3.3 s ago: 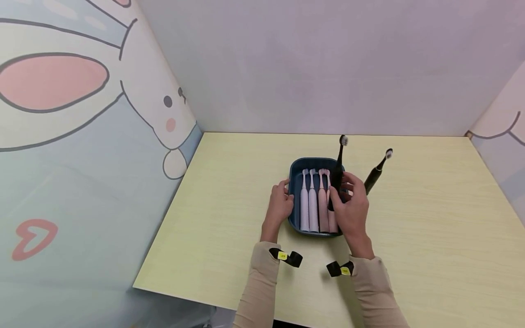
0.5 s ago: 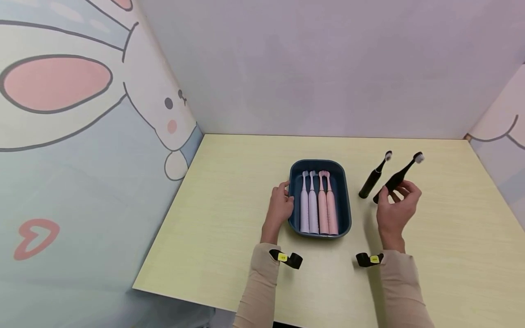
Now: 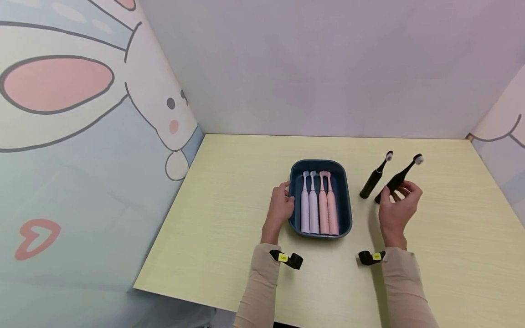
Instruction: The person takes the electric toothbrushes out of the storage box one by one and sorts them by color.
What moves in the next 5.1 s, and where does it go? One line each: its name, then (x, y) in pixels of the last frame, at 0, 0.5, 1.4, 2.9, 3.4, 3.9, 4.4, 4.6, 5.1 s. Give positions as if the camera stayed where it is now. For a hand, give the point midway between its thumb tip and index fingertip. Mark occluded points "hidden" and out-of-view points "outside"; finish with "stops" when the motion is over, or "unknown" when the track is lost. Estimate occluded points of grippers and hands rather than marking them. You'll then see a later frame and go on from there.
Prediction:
right hand: (401, 184) (398, 184) (396, 184) (366, 192) (347, 189) (334, 190) (318, 195) (313, 197) (307, 199)

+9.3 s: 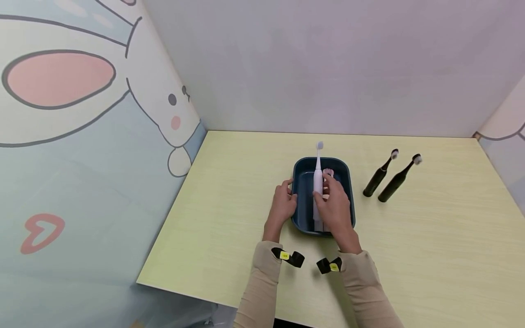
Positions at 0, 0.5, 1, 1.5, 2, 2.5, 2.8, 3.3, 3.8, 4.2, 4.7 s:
lavender electric toothbrush: (318, 181) (321, 179) (324, 177) (329, 176) (336, 174) (348, 171) (356, 171) (370, 172) (381, 177) (380, 183) (379, 187)
right hand: (320, 184) (323, 181) (327, 181) (332, 180) (340, 178) (353, 176) (360, 176) (373, 177) (384, 182) (383, 188) (381, 193)

